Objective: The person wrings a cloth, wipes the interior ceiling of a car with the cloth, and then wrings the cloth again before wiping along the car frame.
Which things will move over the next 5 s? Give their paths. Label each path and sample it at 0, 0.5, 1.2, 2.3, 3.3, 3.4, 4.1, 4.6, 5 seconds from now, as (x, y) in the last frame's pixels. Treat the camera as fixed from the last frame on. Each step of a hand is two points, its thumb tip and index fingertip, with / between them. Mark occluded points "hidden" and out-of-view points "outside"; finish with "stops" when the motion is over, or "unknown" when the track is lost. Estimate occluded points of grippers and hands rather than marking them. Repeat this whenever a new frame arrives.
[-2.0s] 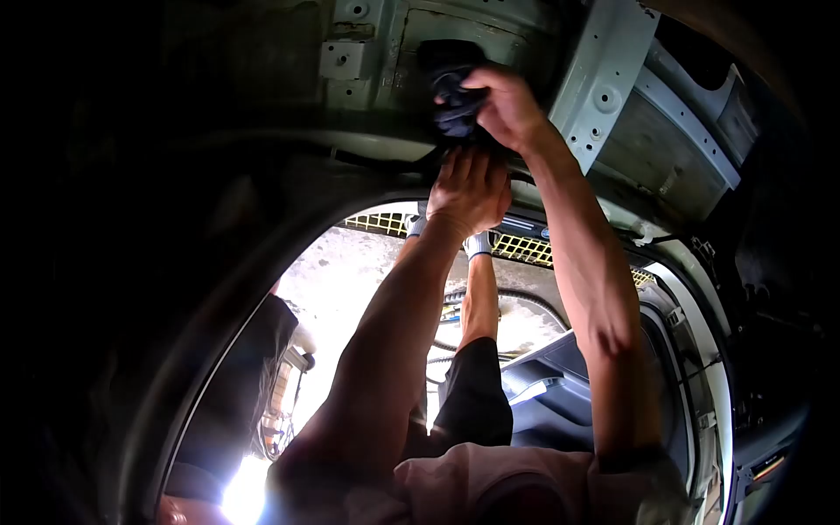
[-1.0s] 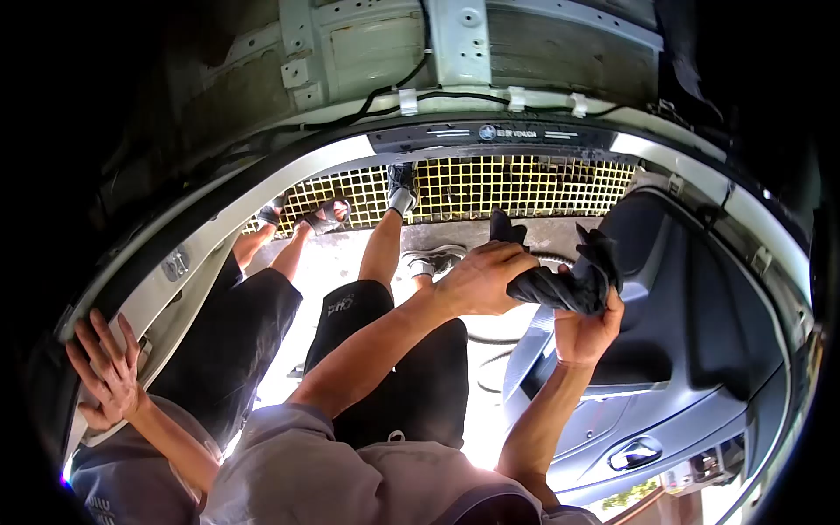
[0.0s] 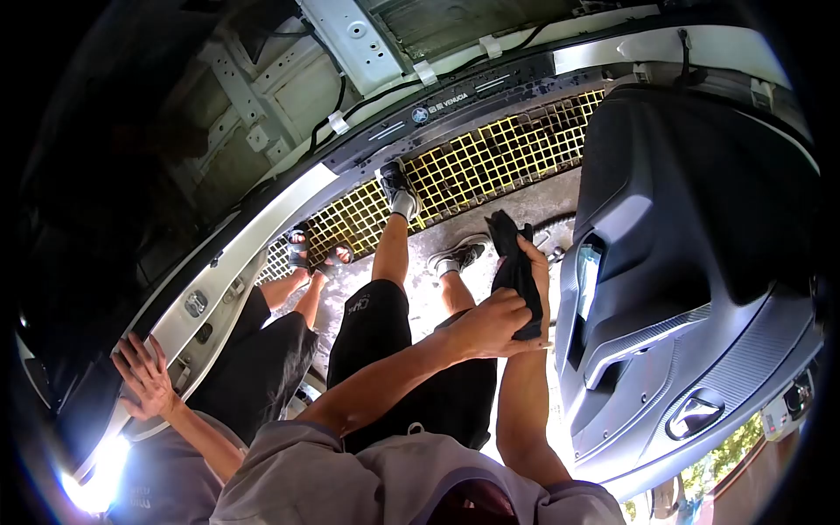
dark cloth: (516, 273) (511, 258) (494, 286) (503, 269) (485, 221) (484, 221) (485, 259) (480, 316) (481, 296)
left hand: (539, 347)/(515, 327) (507, 218)/(509, 228) (528, 271)/(513, 264) (502, 316)/(497, 308) (495, 200)/(495, 202) (492, 199)/(491, 203) (483, 227)/(484, 241) (491, 370)/(488, 365) (459, 348)/(457, 340)
right hand: (523, 242)/(507, 246) (553, 237)/(526, 230) (537, 267)/(526, 255) (497, 264)/(483, 257) (502, 216)/(495, 213) (501, 216)/(494, 214) (504, 258)/(507, 251) (485, 273)/(447, 274) (462, 294)/(452, 302)

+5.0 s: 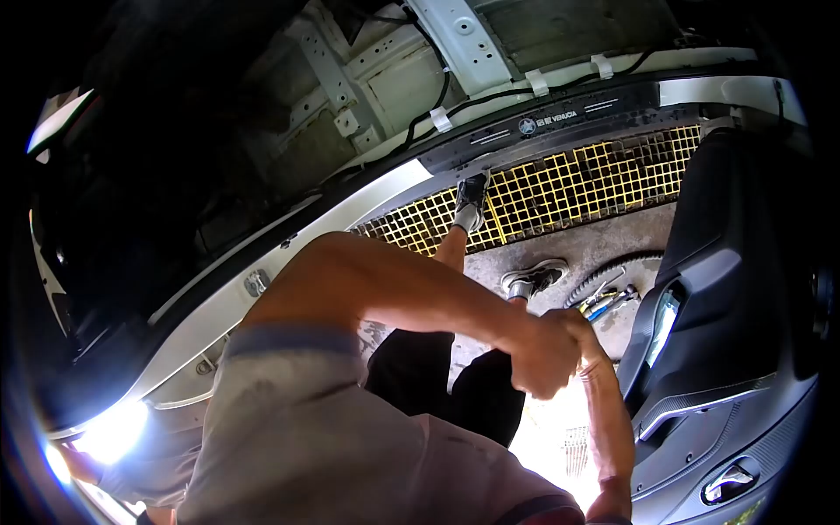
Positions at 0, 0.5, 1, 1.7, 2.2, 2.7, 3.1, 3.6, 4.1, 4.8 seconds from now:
dark cloth: (571, 331) (576, 306) (580, 283) (560, 259) (467, 191) (417, 120) (403, 92) (387, 77) (380, 81) (402, 67)
left hand: (537, 381)/(537, 372) (599, 370)/(580, 368) (588, 256)/(582, 283) (547, 225)/(550, 233) (459, 172)/(448, 167) (361, 140)/(368, 130) (363, 131)/(368, 128) (480, 203)/(477, 191) (515, 201)/(519, 189) (517, 183)/(519, 170)
right hand: (552, 324)/(539, 331) (596, 333)/(578, 331) (594, 285)/(585, 282) (578, 246)/(573, 247) (500, 191)/(492, 196) (463, 98)/(450, 106) (422, 61)/(422, 68) (380, 77)/(395, 51) (375, 100)/(376, 75) (410, 77)/(393, 73)

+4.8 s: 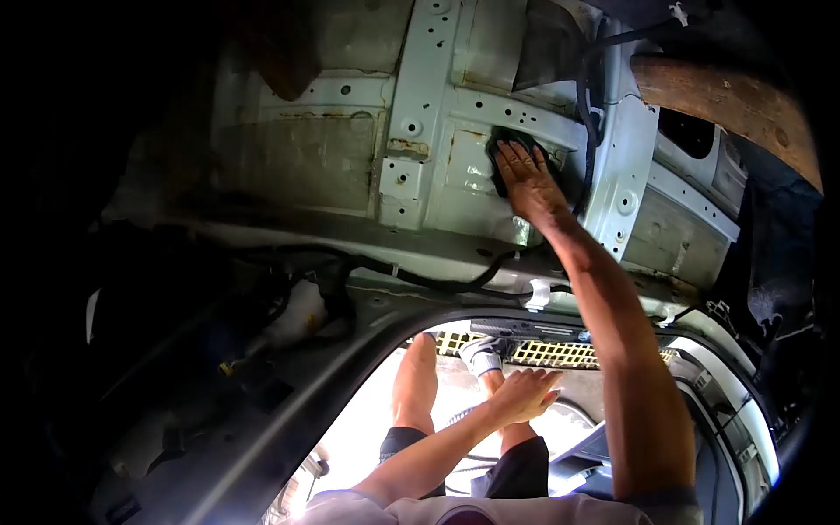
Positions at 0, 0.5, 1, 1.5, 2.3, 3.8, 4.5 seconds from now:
dark cloth: (520, 160) (483, 189) (476, 182) (532, 178) (519, 191) (508, 202) (491, 195)
left hand: (556, 395)/(558, 375) (554, 377)/(556, 360) (558, 378)/(557, 368) (552, 372)/(553, 363) (548, 379)/(547, 365) (552, 376)/(551, 362) (555, 386)/(551, 372)
right hand: (516, 180)/(500, 153) (437, 101)/(446, 77) (477, 204)/(489, 175) (523, 164)/(539, 154) (512, 189)/(523, 175) (457, 226)/(439, 220) (459, 210)/(442, 185)

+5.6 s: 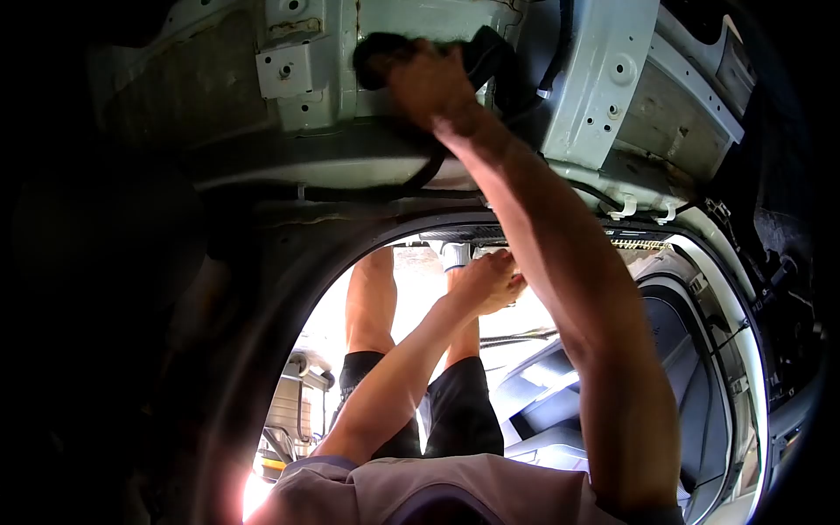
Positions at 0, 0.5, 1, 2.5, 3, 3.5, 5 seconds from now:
dark cloth: (433, 59) (459, 86) (432, 97) (360, 97) (419, 73) (398, 94) (244, 39)
left hand: (524, 278)/(523, 260) (527, 279)/(529, 253) (534, 284)/(531, 262) (531, 286)/(524, 269) (534, 283)/(532, 256) (518, 283)/(516, 260) (254, 37)/(245, 23)
right hand: (395, 76)/(379, 52) (474, 67)/(479, 69) (431, 108)/(441, 89) (383, 109)/(364, 94) (445, 65)/(424, 52) (438, 93)/(428, 92) outside

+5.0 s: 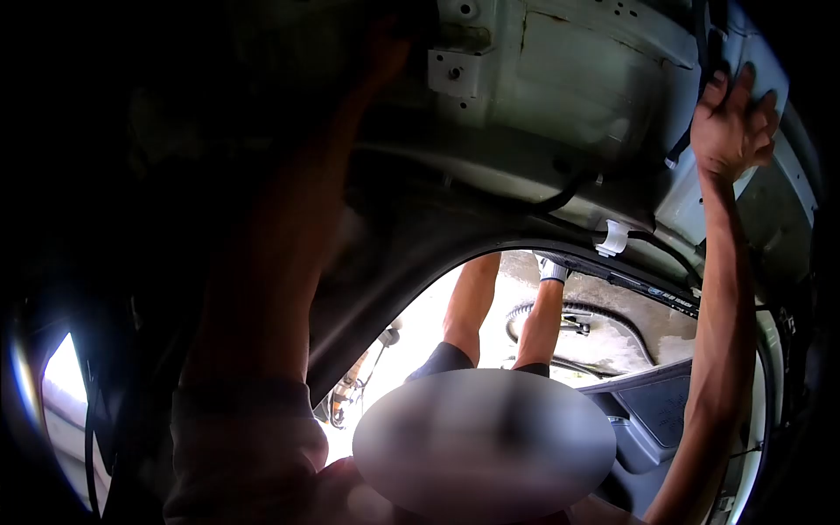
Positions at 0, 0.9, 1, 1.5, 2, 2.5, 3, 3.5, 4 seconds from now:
dark cloth: (409, 24) (389, 56) (387, 60) (379, 75) (371, 104) (309, 41) (336, 19) (304, 20) hidden
left hand: (421, 26)/(411, 8) (344, 1)/outside outside (376, 87)/(364, 75) (392, 103)/(397, 85) (313, 52)/(291, 30) (367, 15)/(339, 22) (313, 33)/(294, 32) (308, 18)/(305, 33)

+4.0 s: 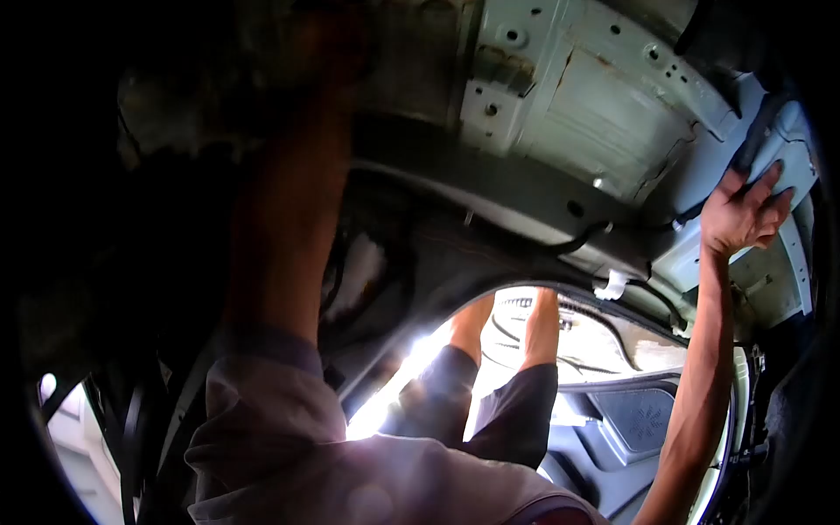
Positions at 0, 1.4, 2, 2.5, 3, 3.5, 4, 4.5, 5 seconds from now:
dark cloth: hidden hidden (428, 121) outside (438, 85) (415, 62) outside (559, 2) outside
left hand: (331, 6)/(325, 22) (409, 30)/(393, 18) (438, 97)/(430, 86) (482, 13)/outside (452, 109)/(438, 100) (390, 35)/(402, 31) (680, 75)/(677, 53) (715, 131)/(731, 121) (661, 41)/(632, 17)

